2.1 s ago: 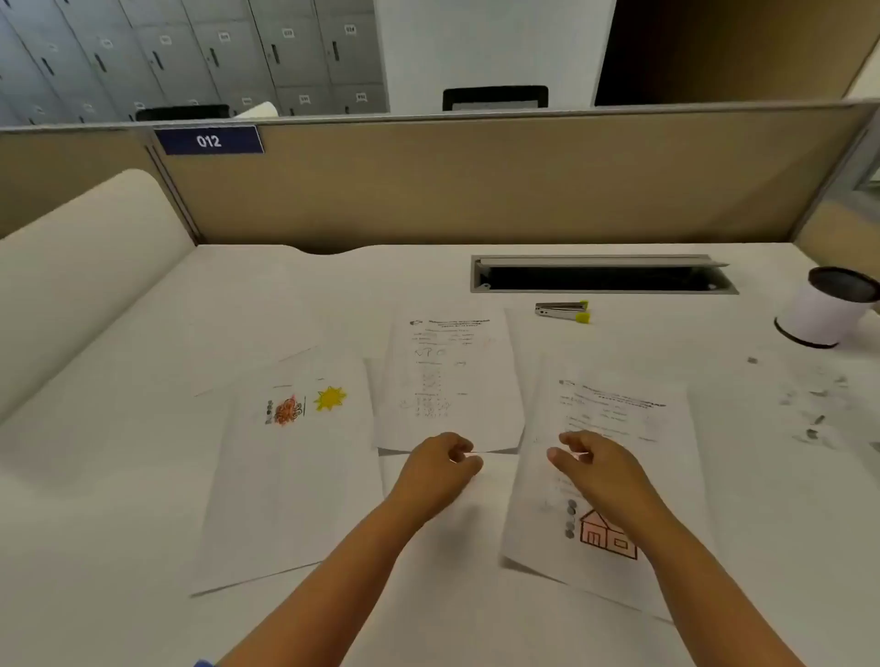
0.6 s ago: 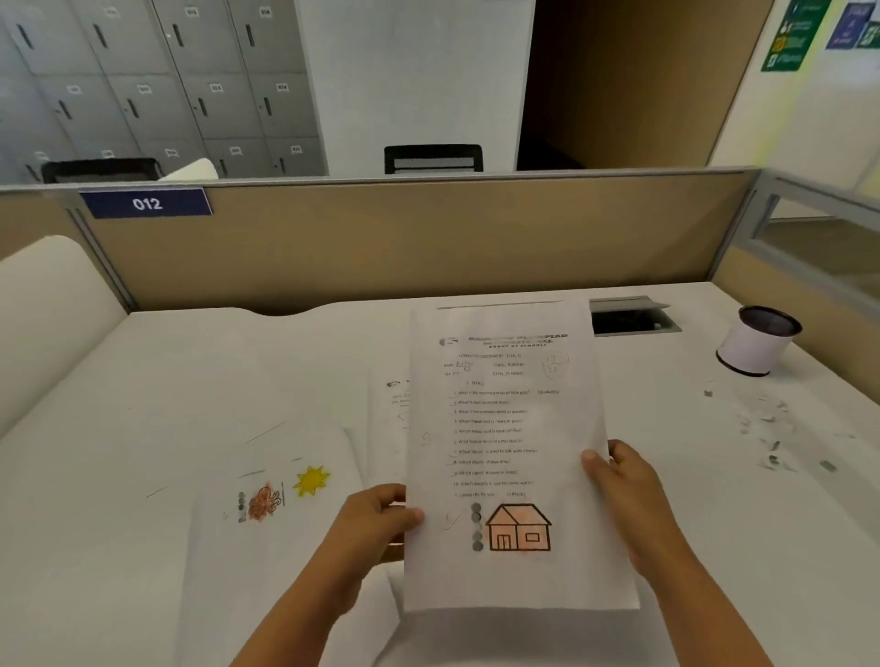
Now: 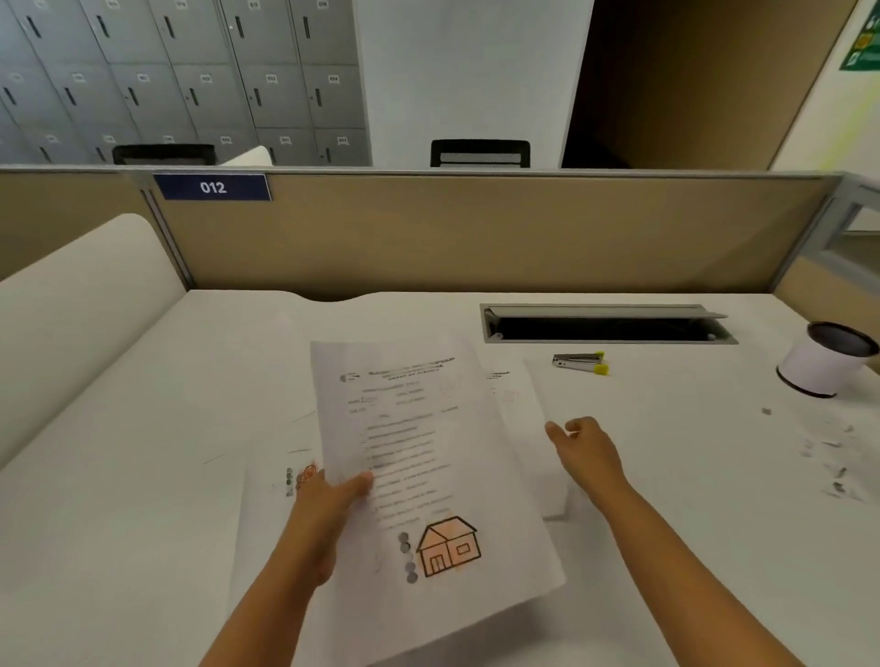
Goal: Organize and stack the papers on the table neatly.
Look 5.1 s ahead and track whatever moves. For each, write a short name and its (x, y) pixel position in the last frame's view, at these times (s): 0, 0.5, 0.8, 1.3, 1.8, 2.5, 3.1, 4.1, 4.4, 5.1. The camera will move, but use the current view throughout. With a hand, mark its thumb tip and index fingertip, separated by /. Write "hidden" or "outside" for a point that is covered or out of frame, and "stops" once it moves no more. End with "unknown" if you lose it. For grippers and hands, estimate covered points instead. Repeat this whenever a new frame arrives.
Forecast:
worksheet with house drawing: (426, 488) (398, 476) (450, 465) (490, 436) (519, 420) (505, 429) (498, 412) (454, 332) (432, 328) (428, 331)
worksheet with printed text: (520, 426) (517, 401) (540, 341) (597, 399) (623, 362) (605, 368) (611, 353) hidden hidden hidden
worksheet with sun drawing: (272, 529) (272, 529) (272, 529) (272, 529) (335, 548) (360, 447) (387, 488) (358, 413) (342, 409) (338, 413)
blank white sheet: (247, 382) (247, 382) (247, 382) (247, 382) (247, 382) (247, 382) (247, 382) (247, 382) (252, 365) (254, 367)
left hand: (374, 477)/(373, 460) (352, 475)/(350, 461) (408, 455)/(404, 438) (442, 448)/(425, 427) (298, 501)/(218, 507) (337, 381)/(345, 380) (405, 384)/(418, 379) (232, 423)/(185, 430) (260, 412)/(198, 416) (262, 416)/(203, 411)
right hand: (548, 419)/(563, 426) (567, 408)/(565, 405) (580, 403)/(570, 410) (578, 436)/(545, 432) (564, 419)/(571, 416) (550, 419)/(553, 413) (549, 412)/(552, 404) (495, 335)/(510, 320) (468, 326)/(483, 311) (468, 328)/(482, 312)

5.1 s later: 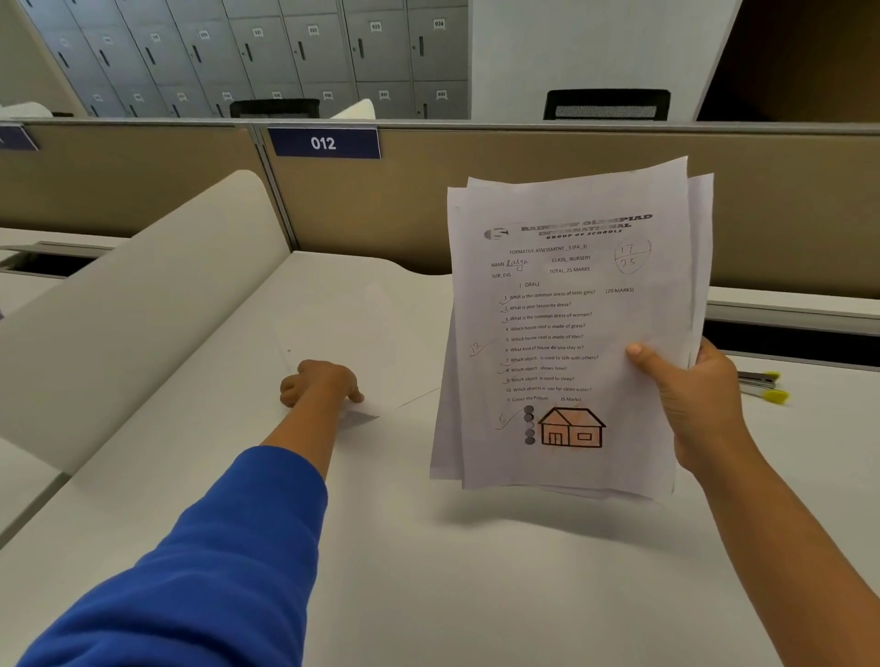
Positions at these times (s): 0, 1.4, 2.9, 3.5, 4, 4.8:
worksheet with house drawing: (571, 334) (606, 388) (669, 509) (674, 448) (662, 467) (659, 445)
blank white sheet: (360, 351) (467, 382) hidden hidden hidden hidden
left hand: (360, 398)/(304, 385) (502, 404)/(476, 367) (605, 485)/(595, 445) (589, 443)/(591, 403) (597, 450)/(588, 402) (581, 433)/(598, 430)
right hand: (632, 339)/(648, 318) (680, 381)/(703, 352) (751, 489)/(753, 463) (770, 495)/(746, 440) (744, 474)/(747, 446) (712, 478)/(726, 456)

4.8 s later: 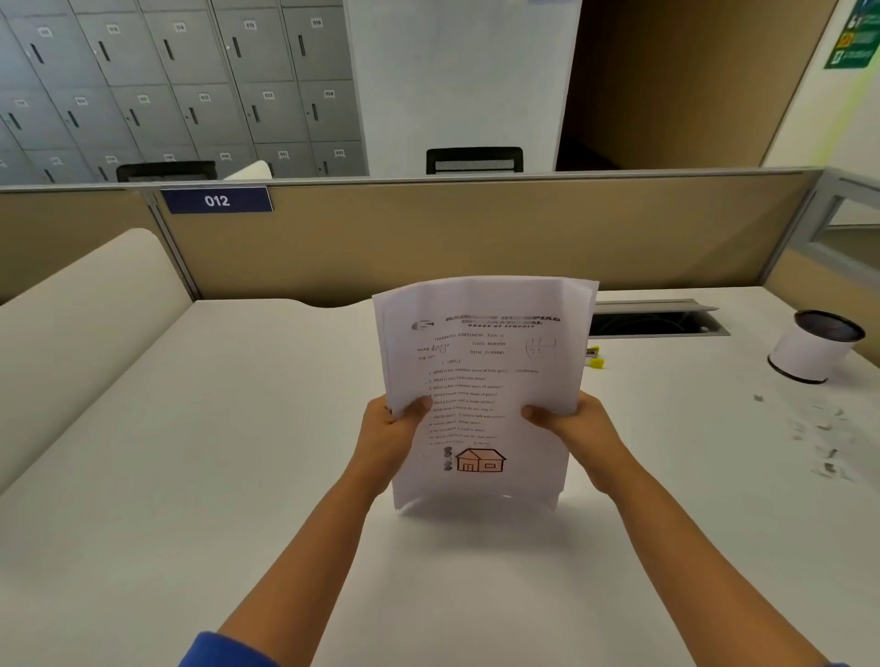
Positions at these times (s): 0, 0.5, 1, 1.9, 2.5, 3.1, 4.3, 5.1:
worksheet with house drawing: (481, 389) (451, 394) (487, 437) (487, 437) (485, 434) (483, 417) (513, 392) (509, 386)
left hand: (430, 391)/(438, 385) (413, 407)/(409, 396) (385, 441)/(384, 423) (404, 442)/(404, 420) (411, 456)/(407, 429) (395, 409)/(399, 411) (451, 399)/(457, 389) (451, 388)/(452, 371)
right hand: (518, 406)/(525, 389) (550, 411)/(552, 405) (548, 450)/(551, 436) (560, 451)/(564, 427) (557, 455)/(560, 433) (573, 431)/(624, 399) (557, 404)/(557, 392) (552, 407)/(554, 385)

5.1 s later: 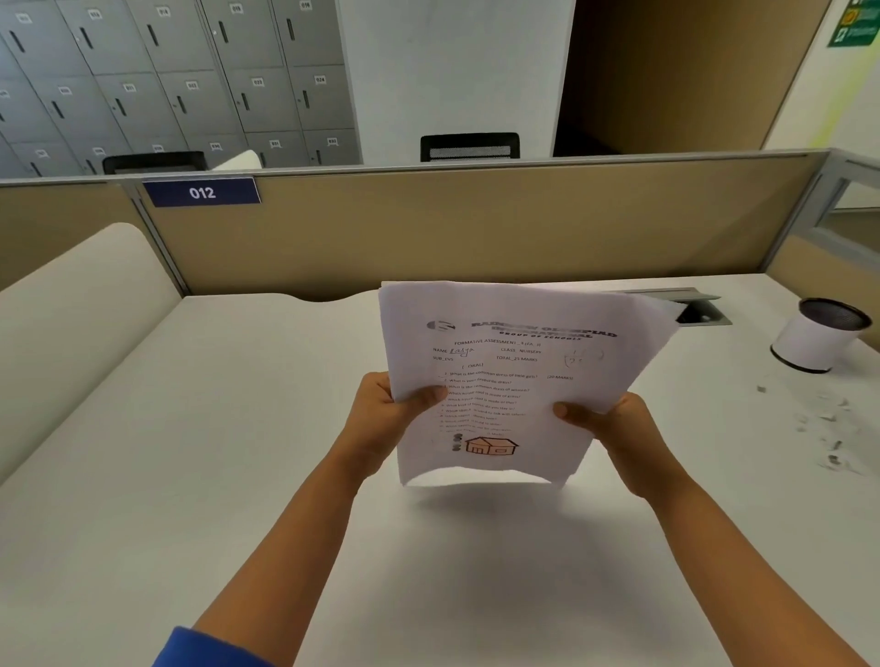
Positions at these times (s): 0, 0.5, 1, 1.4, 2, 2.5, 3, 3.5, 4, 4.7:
worksheet with house drawing: (506, 385) (499, 396) (450, 390) (436, 402) (435, 402) (436, 384) (434, 379) (440, 381) (434, 373) (480, 396)
left hand: (445, 388)/(446, 370) (442, 405)/(446, 388) (405, 393)/(399, 384) (395, 407)/(386, 396) (393, 409)/(386, 395) (397, 389)/(391, 381) (395, 385)/(391, 377) (397, 381)/(393, 374) (391, 372)/(386, 367) (433, 395)/(430, 388)
right hand: (551, 406)/(552, 383) (538, 418)/(537, 399) (544, 467)/(535, 460) (560, 450)/(546, 434) (557, 441)/(542, 417) (541, 434)/(545, 443) (547, 430)/(558, 434) (542, 440)/(558, 450) (547, 443)/(549, 447) (541, 404)/(618, 368)

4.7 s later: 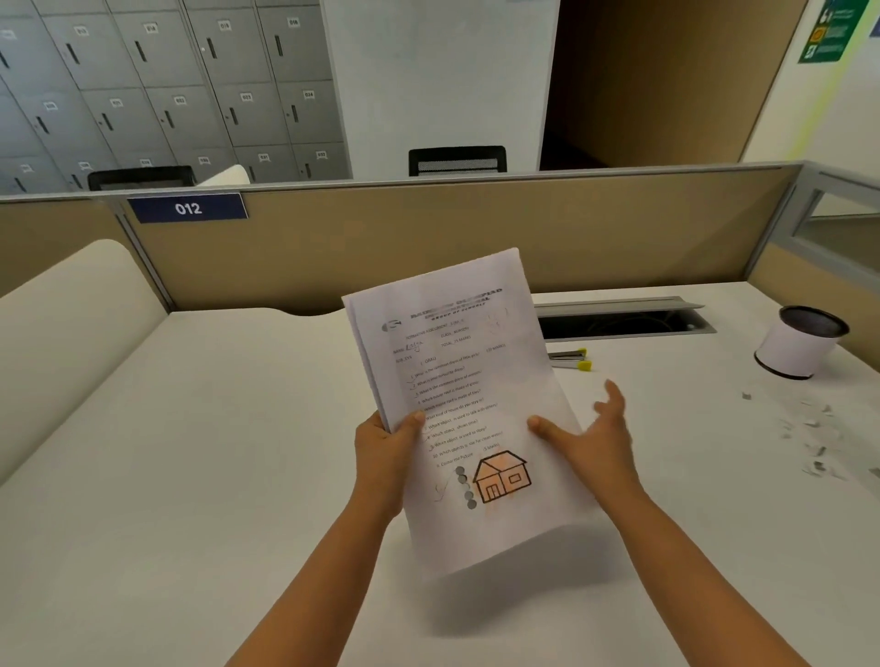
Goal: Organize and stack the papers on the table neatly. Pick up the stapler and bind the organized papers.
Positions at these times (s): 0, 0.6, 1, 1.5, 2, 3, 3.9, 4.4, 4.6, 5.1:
worksheet with house drawing: (467, 410) (491, 413) (523, 424) (521, 457) (532, 443) (561, 519) (493, 511) (492, 515) (479, 515) (460, 517)
left hand: (420, 410)/(417, 403) (420, 426)/(411, 404) (400, 458)/(408, 437) (399, 493)/(412, 481) (401, 477)/(410, 466) (449, 439)/(469, 426) (478, 381)/(494, 392) (482, 387)/(499, 393) (482, 385)/(499, 394) (478, 390)/(481, 414)
right hand: (528, 416)/(605, 379) (544, 453)/(551, 441) (600, 441)/(607, 427) (609, 469)/(608, 448) (602, 461)/(607, 453) (498, 436)/(497, 385) (502, 366)/(498, 347) (500, 366)/(497, 358) (497, 364)/(491, 360) (492, 368)/(489, 367)

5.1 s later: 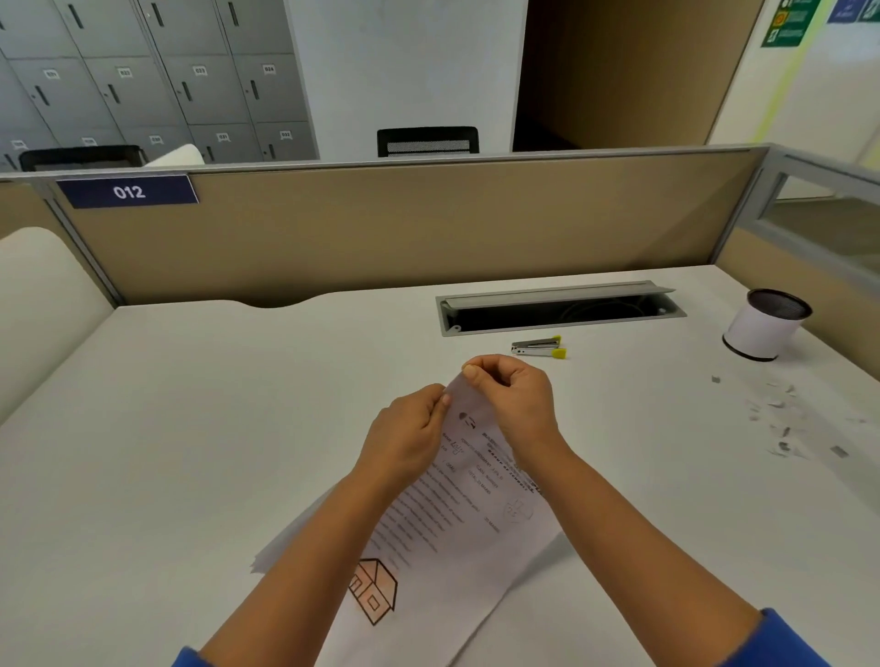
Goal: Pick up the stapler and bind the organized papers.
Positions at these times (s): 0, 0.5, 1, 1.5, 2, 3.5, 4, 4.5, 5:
worksheet with house drawing: (433, 523) (420, 501) (413, 490) (404, 487) (413, 483) (421, 525) (421, 539) (424, 545) (428, 545)
grey and yellow stapler: (538, 348) (538, 348) (538, 348) (538, 348) (534, 341) (512, 445) (566, 483) (575, 428) (527, 444)
left hand: (450, 388)/(454, 412) (438, 377)/(430, 396) (428, 372)/(424, 392) (411, 374)/(407, 396) (418, 372)/(411, 393) (433, 379)/(431, 411) (437, 385)/(432, 421) (442, 384)/(442, 419) (453, 387)/(450, 418)
right hand: (465, 363)/(461, 363) (459, 358)/(455, 358) (464, 348)/(457, 349) (551, 367)/(561, 334) (550, 354)/(543, 345) (533, 343)/(481, 378) (539, 343)/(526, 360) (573, 301)/(521, 322) (481, 399)/(480, 365)

